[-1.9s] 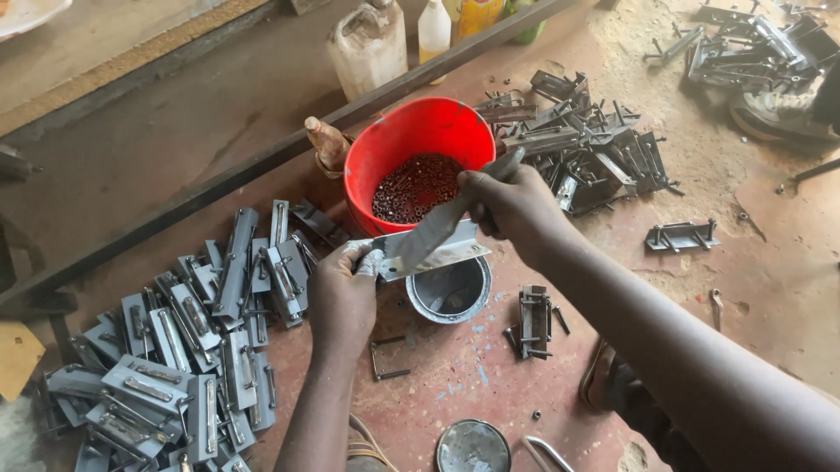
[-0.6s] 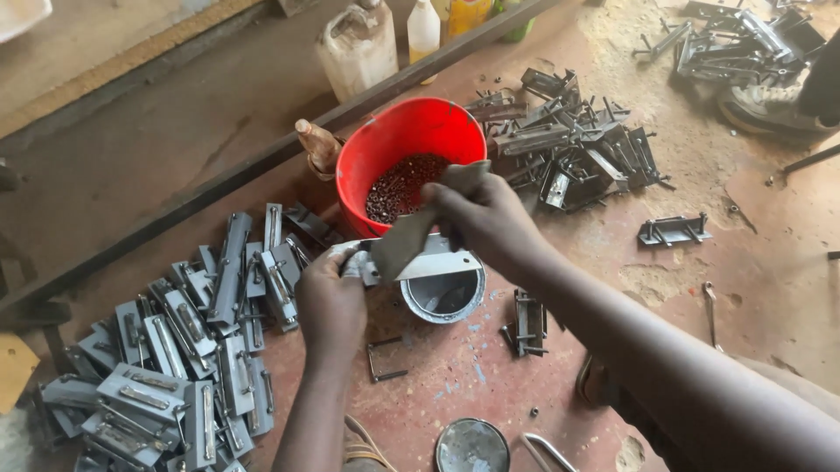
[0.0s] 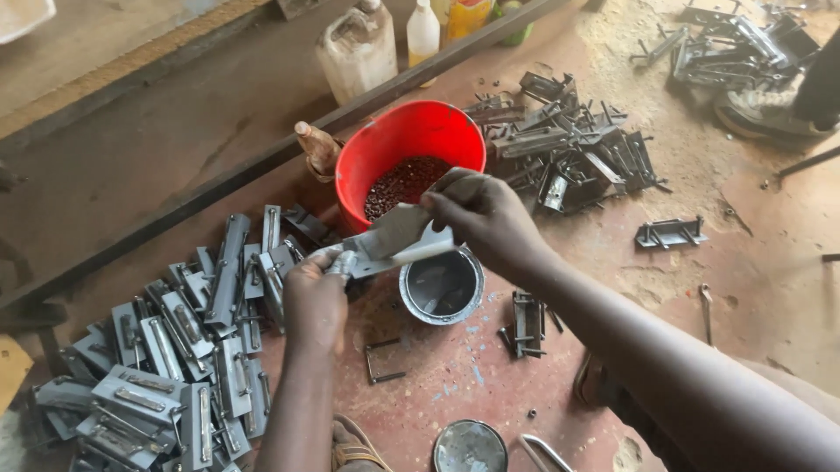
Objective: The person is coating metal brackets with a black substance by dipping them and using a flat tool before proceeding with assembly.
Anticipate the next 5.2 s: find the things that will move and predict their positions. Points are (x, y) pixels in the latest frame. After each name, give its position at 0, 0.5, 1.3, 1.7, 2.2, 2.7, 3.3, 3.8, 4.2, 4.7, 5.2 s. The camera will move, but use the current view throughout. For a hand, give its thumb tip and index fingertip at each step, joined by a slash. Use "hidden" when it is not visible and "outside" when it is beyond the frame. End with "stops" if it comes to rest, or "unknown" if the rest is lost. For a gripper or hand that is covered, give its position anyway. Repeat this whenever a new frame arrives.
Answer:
flat paintbrush: (409, 223) (450, 190) (404, 219) (480, 205) (400, 269) (408, 271) (448, 204) (431, 186) (445, 193) (438, 214) (461, 348)
gray angle bracket with holes: (391, 249) (370, 240) (377, 246) (308, 242) (365, 268) (377, 265) (382, 273) (394, 257) (345, 251) (316, 245) (233, 224)
left hand: (344, 265)/(350, 254) (325, 259)/(324, 251) (335, 259)/(338, 252) (264, 270)/(268, 257) (352, 276)/(361, 267) (352, 269)/(373, 232) (345, 275)/(353, 268) (351, 263)/(358, 252) (298, 273)/(303, 251) (261, 267)/(262, 251) (185, 253)/(186, 243)
right hand: (428, 191)/(428, 206) (456, 168)/(460, 189) (417, 188)/(423, 211) (465, 185)/(463, 201) (388, 279)/(385, 269) (404, 258)/(399, 251) (458, 148)/(453, 184) (444, 155)/(438, 185) (449, 165)/(447, 191) (436, 197)/(437, 216) (414, 369)/(417, 366)

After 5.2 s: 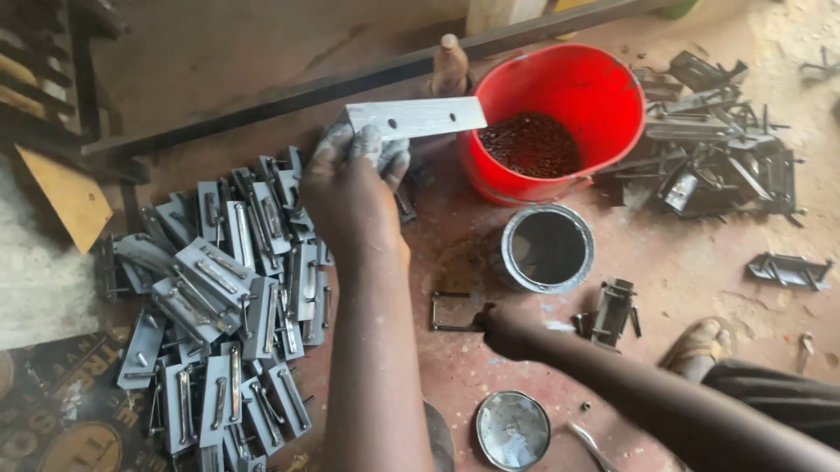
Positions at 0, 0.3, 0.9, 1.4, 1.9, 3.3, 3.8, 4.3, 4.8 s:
flat paintbrush: (538, 325) (544, 340) (554, 363) (515, 343) (466, 317) (744, 231) (684, 200) (661, 210) (632, 213)
gray angle bracket with holes: (415, 119) (393, 112) (459, 121) (498, 142) (496, 130) (591, 197) (569, 201) (582, 201) (588, 218)
U-shaped double-bolt clamp: (437, 312) (435, 311) (514, 336) (515, 340) (452, 304) (703, 151) (655, 180) (637, 192) (609, 212)
left hand: (364, 136)/(354, 128) (349, 137)/(352, 117) (414, 137)/(409, 124) (461, 147)/(461, 140) (453, 134)/(452, 123) (545, 172)/(552, 167) (529, 171)/(531, 167) (551, 176)/(551, 169) (559, 185)/(563, 184)
right hand: (484, 332)/(485, 330) (451, 352)/(437, 325) (502, 353)/(512, 352) (501, 349)/(507, 344) (469, 334)/(468, 325) (686, 184)/(666, 171) (648, 198)/(623, 190) (621, 216)/(615, 201) (604, 228)/(611, 217)

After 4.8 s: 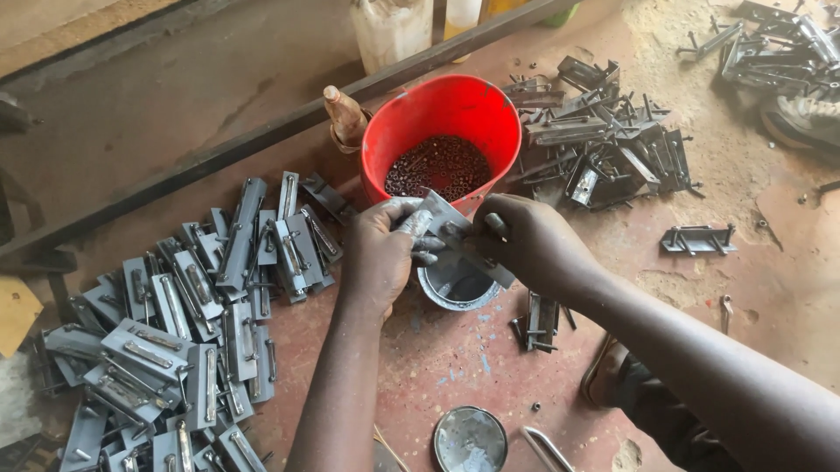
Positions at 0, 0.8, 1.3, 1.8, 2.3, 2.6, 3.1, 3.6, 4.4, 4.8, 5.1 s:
flat paintbrush: (496, 228) (485, 309) (541, 290) (501, 304) (491, 312) (493, 313) (508, 202) (464, 253) (462, 265) (463, 265) (455, 253)
gray angle bracket with holes: (459, 239) (483, 297) (444, 243) (449, 226) (442, 232) (446, 229) (405, 240) (405, 272) (409, 278) (410, 278) (411, 293)
U-shaped double-bolt clamp: (459, 236) (462, 239) (463, 241) (461, 250) (459, 259) (460, 266) hidden hidden hidden hidden hidden
left hand: (427, 214)/(433, 212) (482, 302)/(485, 303) (422, 253)/(425, 242) (470, 229)/(470, 264) (466, 223)/(469, 253) (477, 213)/(474, 241) (421, 261)/(405, 278) (407, 289)/(375, 306) (408, 290)/(384, 300) (410, 288)/(380, 302) (409, 280)/(387, 306)
right hand: (475, 245)/(480, 234) (497, 289)/(494, 286) (478, 251)/(482, 254) (463, 239)/(464, 240) (451, 247)/(454, 248) (450, 248)/(450, 251) (533, 135)/(512, 191) (454, 232)/(464, 247) (455, 257)/(463, 248) (454, 263)/(457, 249) (457, 263)/(445, 250)

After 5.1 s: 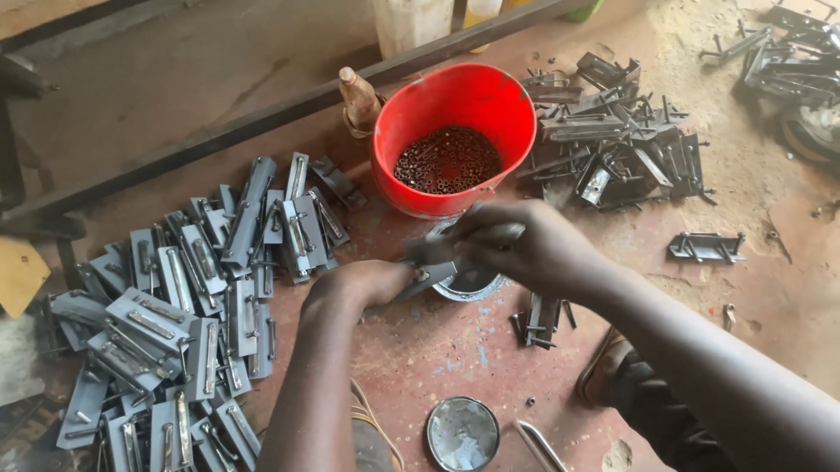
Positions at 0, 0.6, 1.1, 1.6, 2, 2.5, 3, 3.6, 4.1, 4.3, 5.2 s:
flat paintbrush: (466, 241) (498, 196) (470, 241) (557, 145) (526, 186) (515, 185) (484, 202) (495, 199) (578, 246) (573, 312) (589, 366)
gray angle bracket with holes: (417, 279) (392, 243) (398, 214) (393, 186) (370, 173) (365, 178) (341, 165) (355, 163) (367, 188) (368, 177) (375, 182)
U-shaped double-bolt clamp: hidden hidden (404, 231) (395, 191) (387, 156) (398, 155) (378, 141) (386, 136) (384, 198) (384, 184) (393, 170)
U-shaped double-bolt clamp: (560, 317) (560, 317) (560, 317) (560, 317) (560, 317) (560, 317) (560, 317) (560, 317) (560, 317) (560, 317) (535, 322)
left hand: (417, 266)/(392, 291) (396, 226)/(383, 252) (397, 193)/(420, 238) (434, 224)/(364, 186) (406, 217)/(330, 167) (410, 207)/(310, 131) (411, 201)/(301, 136) (421, 185)/(334, 134) (380, 177)/(384, 211) (386, 170)/(389, 201) (392, 178)/(389, 209)
right hand: (467, 251)/(456, 237) (499, 190)/(495, 187) (469, 243)/(475, 235) (577, 127)/(576, 131) (535, 158)/(534, 171) (546, 156)/(546, 166) (523, 162)/(523, 174) (528, 158)/(529, 170) (551, 216)/(549, 222) (564, 283)/(567, 277) (540, 339)/(549, 337)

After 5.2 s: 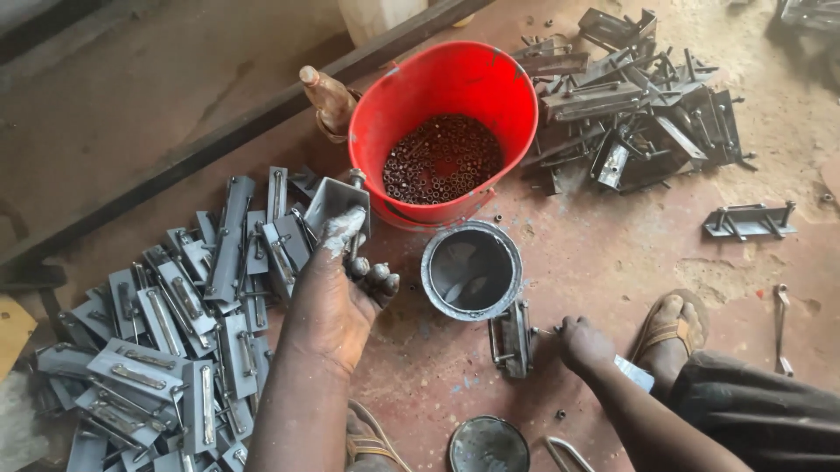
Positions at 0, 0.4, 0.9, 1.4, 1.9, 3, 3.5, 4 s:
flat paintbrush: (617, 366) (599, 260) (598, 275) (597, 283) (577, 282) (574, 285) (409, 352) (243, 419)
gray angle bracket with holes: (337, 215) (364, 214) (424, 206) (457, 220) (446, 224) (487, 242) (366, 395) (109, 412)
U-shaped double-bolt clamp: (357, 197) (389, 186) (448, 191) (481, 212) (467, 213) (483, 216) (354, 378) hidden
U-shaped double-bolt clamp: (551, 330) (561, 248) hidden hidden hidden (460, 349) outside hidden
left hand: (355, 208)/(359, 243) (410, 231)/(345, 215) (431, 276)/(383, 205) (449, 287)/(422, 214) (441, 287)/(413, 212) (437, 275)/(438, 238) (422, 287)/(409, 266) (233, 267)/(234, 261)
right hand: (559, 339)/(570, 335) (588, 252)/(591, 252) (555, 177)/(537, 179) (524, 201)/(513, 211) (500, 215)/(490, 219) (488, 239)/(505, 245) (388, 281)/(398, 265) (343, 266)/(362, 242)

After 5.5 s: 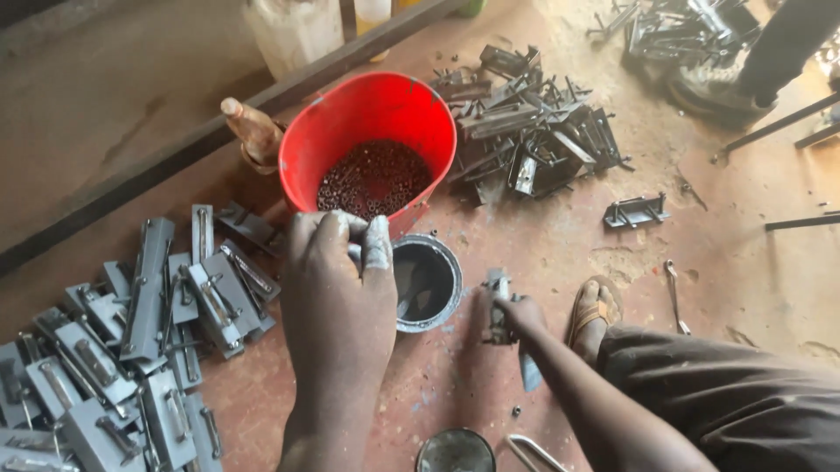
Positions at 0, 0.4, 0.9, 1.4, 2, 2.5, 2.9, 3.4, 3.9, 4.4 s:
flat paintbrush: (524, 351) (521, 254) (485, 214) (494, 219) (516, 298) (544, 441) (560, 378) (487, 351) (535, 330) (573, 312)
dark metal bracket with bolts: (499, 307) (556, 241) (556, 241) (556, 241) (556, 241) (556, 241) (556, 241) (556, 241) (556, 241) hidden
bunch of dark metal brackets: (488, 164) (488, 164) (477, 156) (479, 169) (494, 241) (504, 352) (509, 360) stops
dark metal bracket with bolts: hidden hidden hidden hidden hidden (464, 290) (464, 290) (432, 324) (478, 334) (605, 437)
left hand: (375, 225)/(369, 242) (387, 237)/(381, 243) (405, 249)/(398, 254) (405, 251)/(397, 255) (401, 249)/(394, 244) (413, 247)/(405, 243) (408, 236)/(390, 231) (398, 232)/(375, 230) (409, 239)/(395, 240) (532, 296)/(529, 303)
right hand: (493, 297)/(503, 313) (495, 203)/(512, 214) (474, 157)/(473, 180) (476, 170)/(472, 182) (493, 244)/(493, 257) (500, 360)/(501, 351) (526, 384)/(549, 357) (482, 314)/(476, 321) (496, 282)/(496, 274) (523, 236)/(504, 219)

